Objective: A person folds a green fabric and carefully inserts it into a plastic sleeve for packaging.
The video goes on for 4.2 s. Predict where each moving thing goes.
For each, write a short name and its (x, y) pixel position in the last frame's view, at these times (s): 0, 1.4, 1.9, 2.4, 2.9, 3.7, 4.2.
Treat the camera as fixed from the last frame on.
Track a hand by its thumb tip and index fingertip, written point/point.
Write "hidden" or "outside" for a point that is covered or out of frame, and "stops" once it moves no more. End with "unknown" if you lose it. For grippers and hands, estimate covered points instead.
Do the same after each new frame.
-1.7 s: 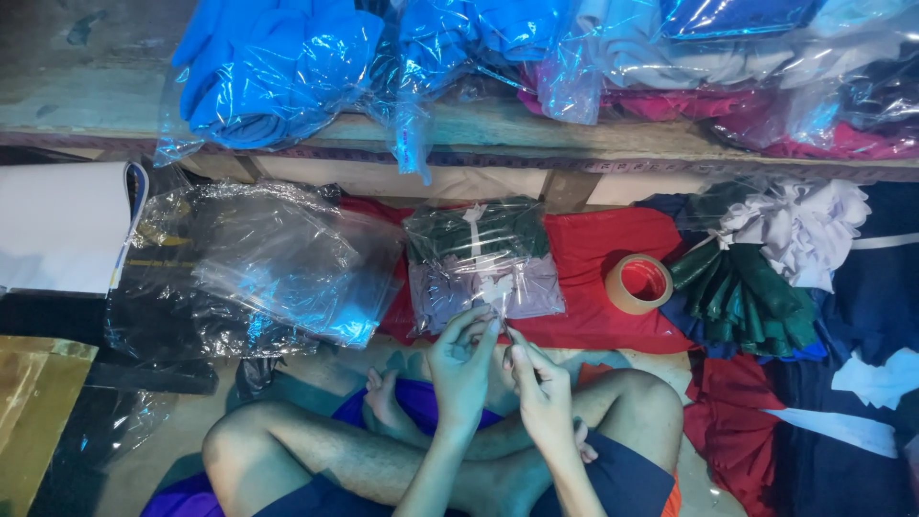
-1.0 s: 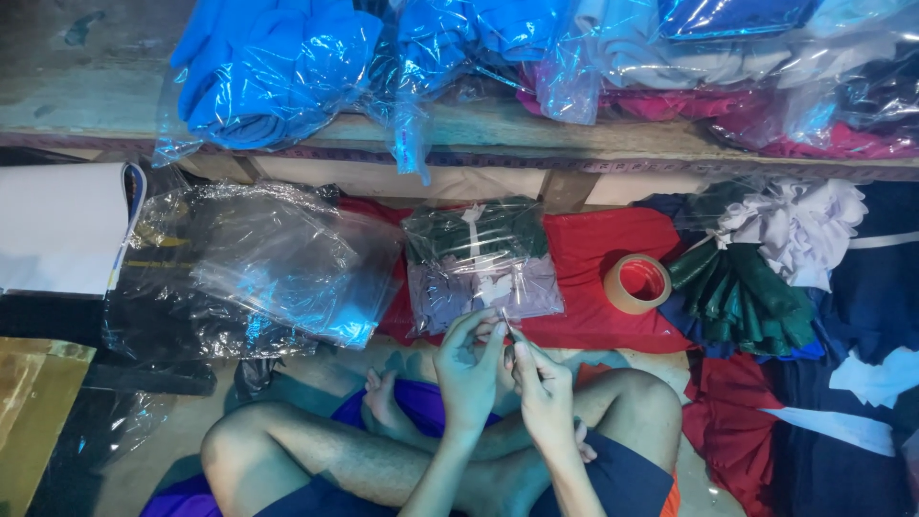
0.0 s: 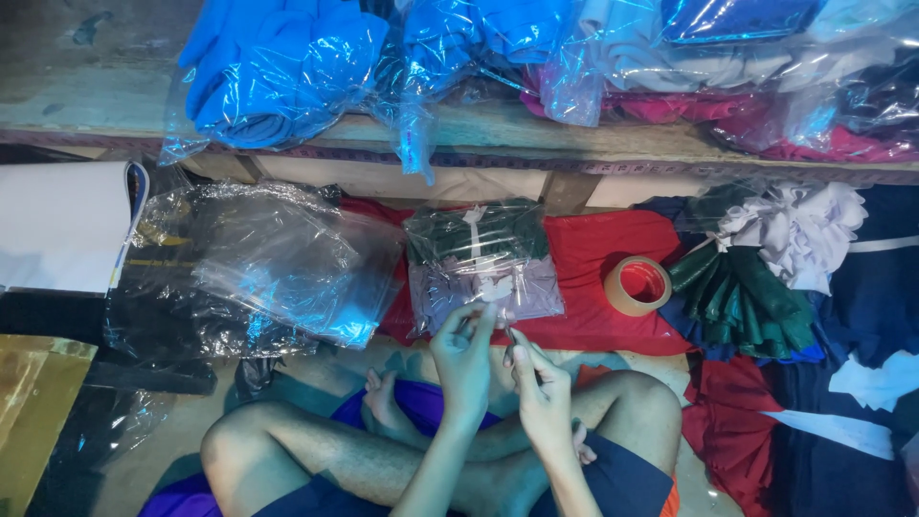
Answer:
small thread snips: (513, 337) (562, 352) (534, 345) (513, 356) (512, 359) (540, 352) (539, 355)
piece of clear tape: (497, 306) (523, 339) (489, 322) (494, 337) (489, 345) (507, 355) (500, 355)
left hand: (493, 317)/(491, 308) (509, 346)/(514, 333) (481, 325)/(487, 315) (490, 337)/(503, 334) (488, 329)/(500, 334) (495, 361)/(510, 353) (491, 357)/(499, 334)
right hand: (518, 352)/(506, 341) (539, 346)/(533, 343) (539, 357)/(525, 355) (527, 364)/(528, 399) (525, 365)/(500, 359) (519, 359)/(506, 341) (514, 356)/(513, 362)

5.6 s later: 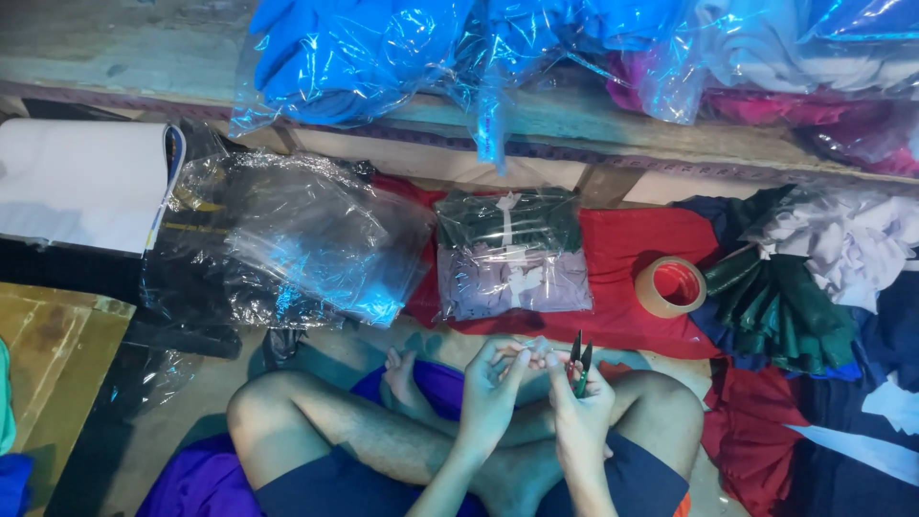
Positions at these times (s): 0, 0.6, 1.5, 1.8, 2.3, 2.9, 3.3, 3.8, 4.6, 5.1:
small thread snips: (580, 365) (576, 360) (584, 350) (583, 348) (572, 343) (590, 348) (650, 330) (734, 210) (594, 371) (604, 261)
piece of clear tape: (537, 353) (551, 349) (544, 350) (542, 341) (544, 343) (528, 341) (557, 287) (708, 174) (507, 332) (548, 341)
left hand: (527, 359)/(527, 350) (531, 361)/(530, 349) (531, 356)/(531, 355) (533, 360)/(531, 340) (530, 361)/(529, 333) (528, 349)/(522, 330) (559, 311)/(554, 292) (734, 192)/(681, 177) (515, 344)/(518, 332) (537, 352)/(539, 339)
right hand: (555, 362)/(551, 357) (559, 364)/(553, 343) (564, 348)/(556, 350) (565, 351)/(562, 326) (565, 351)/(551, 349) (572, 338)/(562, 342) (635, 313)/(625, 314) (741, 180)/(724, 188) (590, 376)/(596, 363) (567, 343)/(560, 336)

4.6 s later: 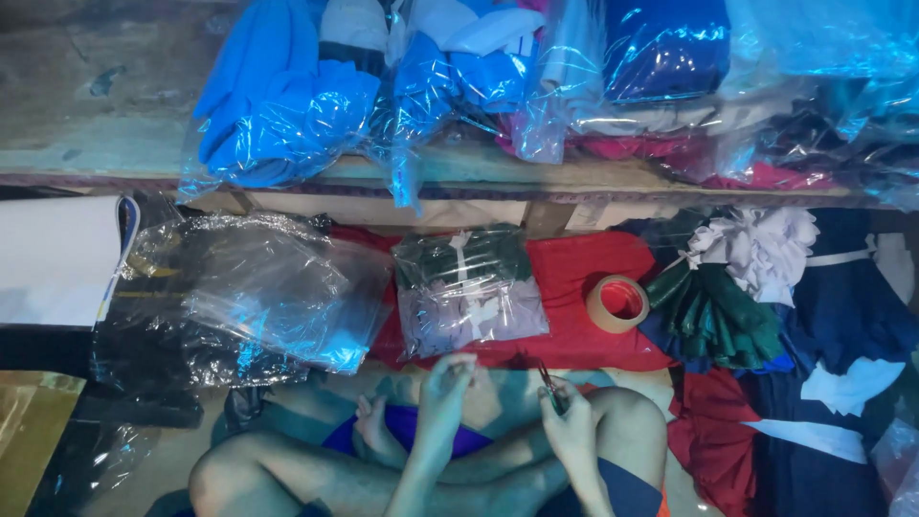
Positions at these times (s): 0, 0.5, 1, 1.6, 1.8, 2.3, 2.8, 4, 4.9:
small thread snips: (553, 391) (546, 283) stops
piece of clear tape: (462, 363) (499, 367) (502, 400) (435, 302) (430, 301) (477, 316) (508, 294) hidden hidden
left hand: (470, 373)/(472, 361) (490, 379)/(491, 366) (500, 403)/(492, 382) (424, 296)/(410, 289) (423, 302)/(406, 291) (444, 308)/(444, 291) (446, 267)/(434, 246) (428, 263)/(426, 258) (484, 268)/(499, 252)
right hand: (543, 395)/(549, 382) (515, 367)/(510, 361) (510, 409)/(505, 402) (445, 316)/(451, 311) (439, 309)/(444, 305) (479, 320)/(486, 318) (507, 299)/(510, 294) (505, 255)/(503, 251) (508, 276)/(507, 276)

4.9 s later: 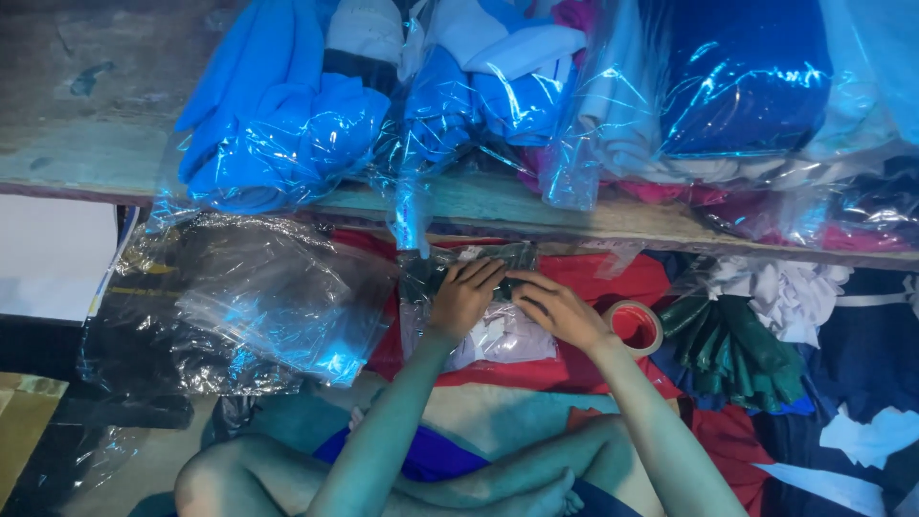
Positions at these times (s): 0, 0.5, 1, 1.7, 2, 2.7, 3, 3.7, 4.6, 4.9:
left hand: (491, 284)/(508, 268) (476, 293)/(482, 270) (470, 294)/(460, 265) (462, 298)/(463, 277) (461, 300)/(464, 280) (462, 308)/(464, 272) (462, 311)/(467, 277) (465, 314)/(465, 282) (467, 313)/(478, 288) (468, 314)/(473, 289)
right hand: (517, 300)/(516, 299) (492, 248)/(493, 243) (517, 267)/(519, 262) (513, 279)/(512, 274) (488, 280)/(485, 275) (477, 284)/(480, 285) (475, 286)/(479, 285) (471, 302)/(475, 297) (553, 367)/(550, 355) (515, 322)/(525, 283)

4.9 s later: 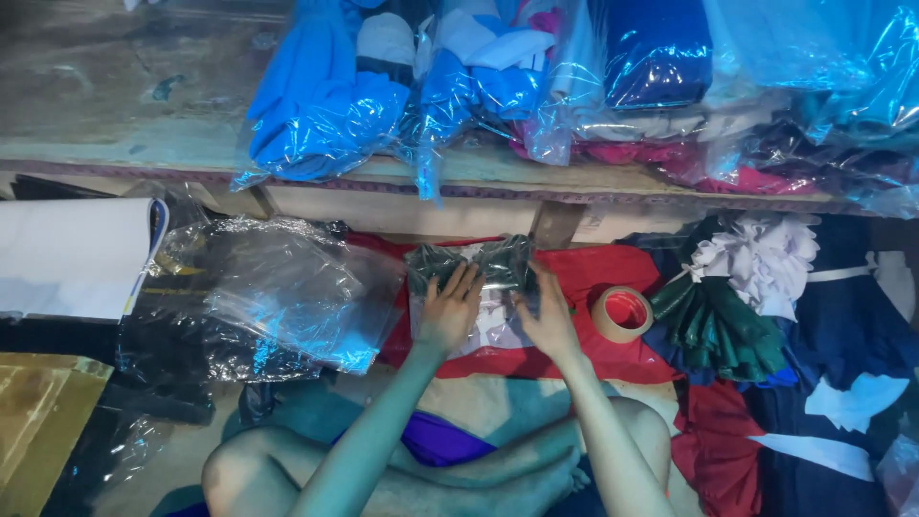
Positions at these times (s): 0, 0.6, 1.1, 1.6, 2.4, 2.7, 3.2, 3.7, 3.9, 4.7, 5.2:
plastic-wrapped green and lilac fabric bundle: (475, 294) (472, 291) (474, 318) (474, 319) (470, 286) (469, 299) (467, 295) (471, 292) (472, 293) (473, 306) (478, 333)
left hand: (476, 299)/(480, 275) (446, 291)/(409, 288) (434, 345)/(401, 336) (444, 376)/(415, 318) (453, 286)/(445, 260) (453, 291)/(444, 264) (453, 288)/(443, 263) (456, 287)/(448, 266) (456, 288)/(447, 266) (457, 301)/(441, 266) (463, 370)/(473, 330)
right hand: (518, 303)/(527, 267) (509, 294)/(540, 273) (519, 368)/(548, 314) (543, 339)/(544, 314) (485, 287)/(496, 262) (484, 291)/(494, 266) (482, 290)/(489, 269) (486, 289)/(491, 270) (486, 289)/(490, 272) (493, 303)/(503, 273) (523, 373)/(527, 328)

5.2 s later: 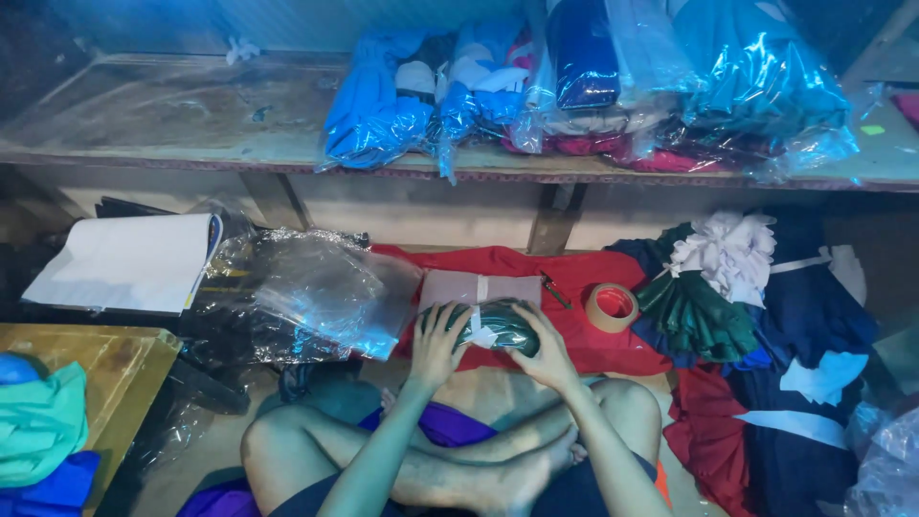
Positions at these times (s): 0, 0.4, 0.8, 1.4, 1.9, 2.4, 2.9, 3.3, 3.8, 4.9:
plastic-wrapped green and lilac fabric bundle: (480, 309) (481, 307) (484, 343) (492, 76) (462, 12) (464, 33) (460, 38) (462, 44) (464, 53) (468, 83)
left hand: (468, 343)/(475, 307) (469, 343)/(426, 305) (475, 411)/(419, 363) (384, 118)/(328, 21) (459, 39)/outside (435, 11)/outside outside outside outside (458, 335)/(455, 318)
right hand: (518, 340)/(521, 302) (522, 303)/(531, 325) (550, 349)/(538, 337) (532, 153)/(578, 97) (477, 90)/(483, 59) (464, 46)/outside (435, 48)/outside outside (469, 26)/outside (484, 313)/(480, 305)

